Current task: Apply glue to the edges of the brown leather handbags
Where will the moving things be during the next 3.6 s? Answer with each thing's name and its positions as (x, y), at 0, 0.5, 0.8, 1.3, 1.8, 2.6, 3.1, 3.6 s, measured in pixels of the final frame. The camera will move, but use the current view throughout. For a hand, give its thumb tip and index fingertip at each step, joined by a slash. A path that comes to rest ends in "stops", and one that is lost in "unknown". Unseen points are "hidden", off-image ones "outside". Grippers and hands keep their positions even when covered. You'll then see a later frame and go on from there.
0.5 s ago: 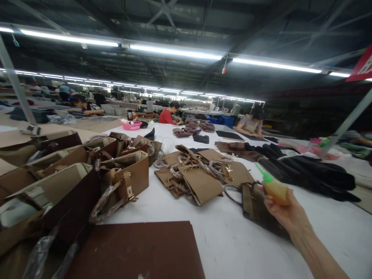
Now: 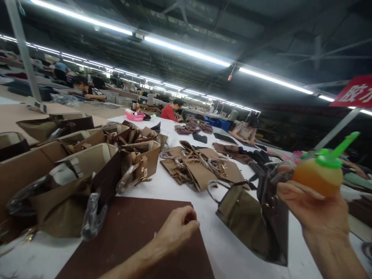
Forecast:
glue squeeze bottle with green nozzle: (259, 186) (253, 190) (246, 193) (247, 150) (212, 160) (215, 183) (216, 185) (216, 189)
dark brown handbag with olive lining: (222, 205) (176, 215) (176, 224) (192, 219) (195, 232) (168, 222) (168, 229) (147, 242)
left hand: (196, 225)/(197, 228) (175, 205)/(174, 201) (172, 268)/(174, 230) (172, 243)/(180, 230) outside/(175, 271) (185, 263)/(183, 230) (191, 222)/(185, 222) (79, 267)/(79, 274)

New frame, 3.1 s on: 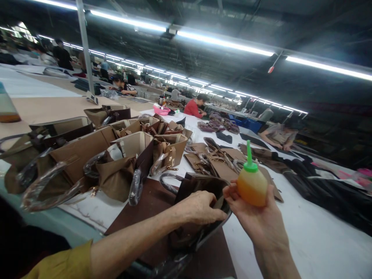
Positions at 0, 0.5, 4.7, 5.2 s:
dark brown handbag with olive lining: (199, 215) (183, 219) (193, 229) (192, 231)
left hand: (223, 214)/(215, 213) (134, 221)/(135, 226) (208, 195)/(211, 195) (209, 194)/(210, 196)

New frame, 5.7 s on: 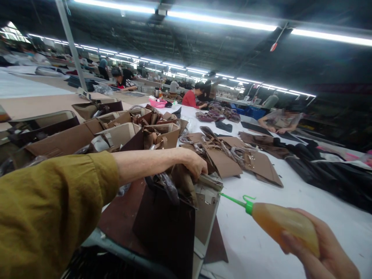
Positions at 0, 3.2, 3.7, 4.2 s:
glue squeeze bottle with green nozzle: (283, 226) (245, 239) (246, 246) (247, 251)
dark brown handbag with olive lining: (179, 219) (183, 212) (181, 220) (179, 227)
left hand: (194, 182)/(198, 183) (184, 204)/(204, 201) (181, 212)/(201, 209) (172, 223)/(195, 218)
right hand: (286, 229)/(290, 213) (247, 234)/(249, 230) (249, 239)/(248, 236) (247, 243)/(246, 241)

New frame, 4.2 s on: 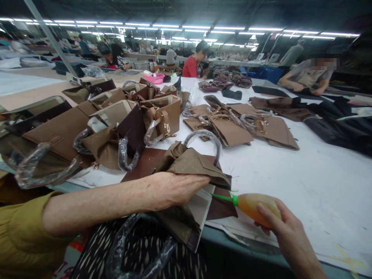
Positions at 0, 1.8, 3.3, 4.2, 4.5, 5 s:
glue squeeze bottle with green nozzle: (257, 208) (258, 223) (263, 228) (269, 233) (259, 228) (254, 242)
dark brown handbag with olive lining: (187, 194) (182, 205) hidden hidden (180, 204) (180, 204)
left hand: (179, 191)/(203, 185) (173, 206)/(196, 200) unknown
right hand: (259, 202)/(257, 200) (259, 215)/(252, 212) (272, 223)/(264, 218) (275, 235)/(267, 221) (261, 224)/(258, 217) (255, 240)/(256, 221)

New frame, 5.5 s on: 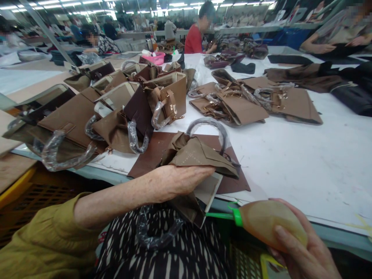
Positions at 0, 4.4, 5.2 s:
glue squeeze bottle with green nozzle: (271, 224) (280, 94) (297, 103)
dark brown handbag with olive lining: (195, 178) (204, 170) (219, 172)
left hand: (186, 179)/(207, 175) (216, 220)/(211, 204) (198, 164)/(207, 165)
right hand: (274, 225)/(274, 203) (305, 84)/(267, 86) (337, 72)/(293, 81)

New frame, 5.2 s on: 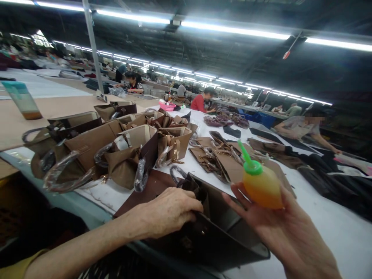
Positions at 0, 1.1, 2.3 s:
glue squeeze bottle with green nozzle: (262, 186) (204, 172) (192, 169)
dark brown handbag with olive lining: (212, 229) (180, 217) (180, 219)
left hand: (196, 217)/(202, 220) (180, 204)/(193, 191) (194, 203)/(198, 195)
right hand: (278, 176)/(259, 171) (209, 165)/(202, 163) (197, 161)/(185, 164)

